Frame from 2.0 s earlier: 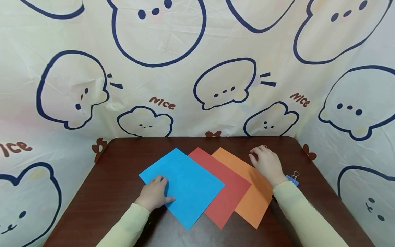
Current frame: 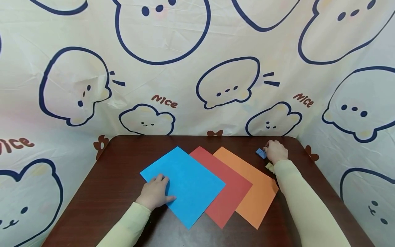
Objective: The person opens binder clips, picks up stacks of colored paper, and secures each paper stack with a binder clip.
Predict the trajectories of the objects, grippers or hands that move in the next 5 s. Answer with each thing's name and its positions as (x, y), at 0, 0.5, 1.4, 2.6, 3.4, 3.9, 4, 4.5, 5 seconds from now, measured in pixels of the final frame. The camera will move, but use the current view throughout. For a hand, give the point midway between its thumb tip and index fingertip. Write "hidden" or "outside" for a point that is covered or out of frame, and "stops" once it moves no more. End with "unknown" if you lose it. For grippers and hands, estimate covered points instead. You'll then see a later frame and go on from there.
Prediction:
right hand: (263, 148) (261, 149) (260, 150) (254, 152) (256, 155) (255, 154) (256, 154) (254, 152) (251, 154)

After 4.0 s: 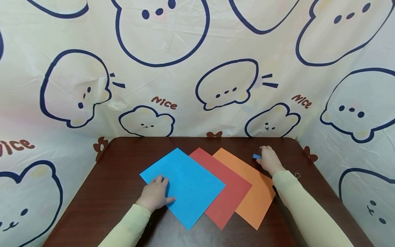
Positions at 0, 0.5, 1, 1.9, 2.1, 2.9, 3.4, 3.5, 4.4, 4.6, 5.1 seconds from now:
blue binder clip: (257, 157) (256, 154) (254, 156) (247, 159) (245, 160) stops
left hand: (167, 191) (167, 191) (167, 191) (167, 191) (167, 191) (159, 179) (145, 174) stops
right hand: (255, 154) (253, 153) (250, 155) (244, 159) (243, 160) (241, 163) stops

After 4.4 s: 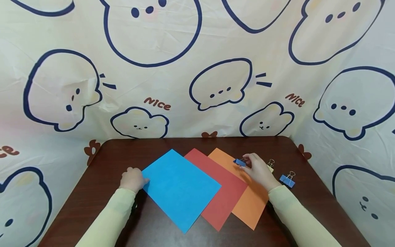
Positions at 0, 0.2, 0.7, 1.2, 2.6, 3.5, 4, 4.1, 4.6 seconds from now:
left hand: (139, 180) (139, 180) (139, 180) (138, 180) (136, 174) (138, 168) (140, 165) stops

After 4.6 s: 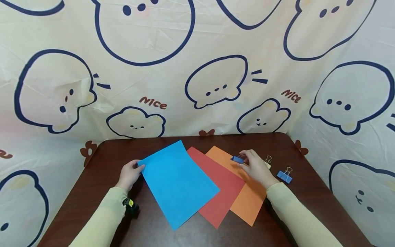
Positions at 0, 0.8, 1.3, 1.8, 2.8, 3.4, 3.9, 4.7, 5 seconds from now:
blue paper stack: (178, 183) (182, 187) (186, 189) (189, 191) stops
blue binder clip: (238, 160) (235, 160) (229, 158) (219, 157) (200, 154) (197, 151) (193, 151) stops
left hand: (140, 164) (148, 161) (154, 159) (160, 158) (165, 158) stops
right hand: (235, 160) (234, 160) (227, 158) (217, 156) (196, 154) (194, 150) (190, 149) stops

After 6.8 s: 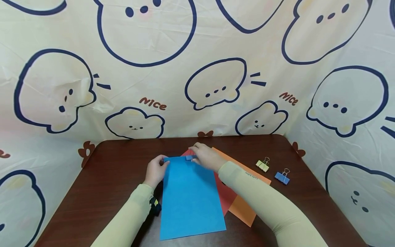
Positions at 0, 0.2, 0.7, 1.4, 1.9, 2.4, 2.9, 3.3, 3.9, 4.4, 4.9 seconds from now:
left hand: (165, 160) (165, 160) (164, 160) (165, 160) (165, 160) (164, 159) (162, 165) (166, 175) (184, 196) (187, 204) (183, 202)
right hand: (186, 155) (186, 154) (188, 152) (194, 153) (195, 155) (195, 161) (197, 172) (207, 179) (212, 187) stops

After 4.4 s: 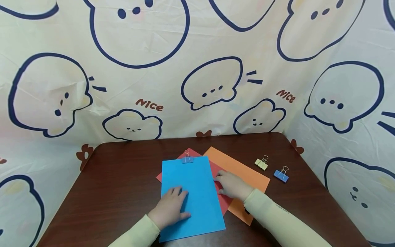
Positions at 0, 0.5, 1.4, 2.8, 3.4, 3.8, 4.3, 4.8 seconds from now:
blue paper stack: (189, 196) (185, 194) (171, 190) (152, 184) (152, 185) (152, 185) (152, 185) (147, 182)
blue binder clip: (188, 159) (185, 158) (172, 157) (157, 152) (157, 152) (157, 152) (157, 152) (154, 150)
left hand: (186, 204) (182, 202) (166, 199) (149, 191) (157, 192) (167, 199) (168, 204) (162, 201)

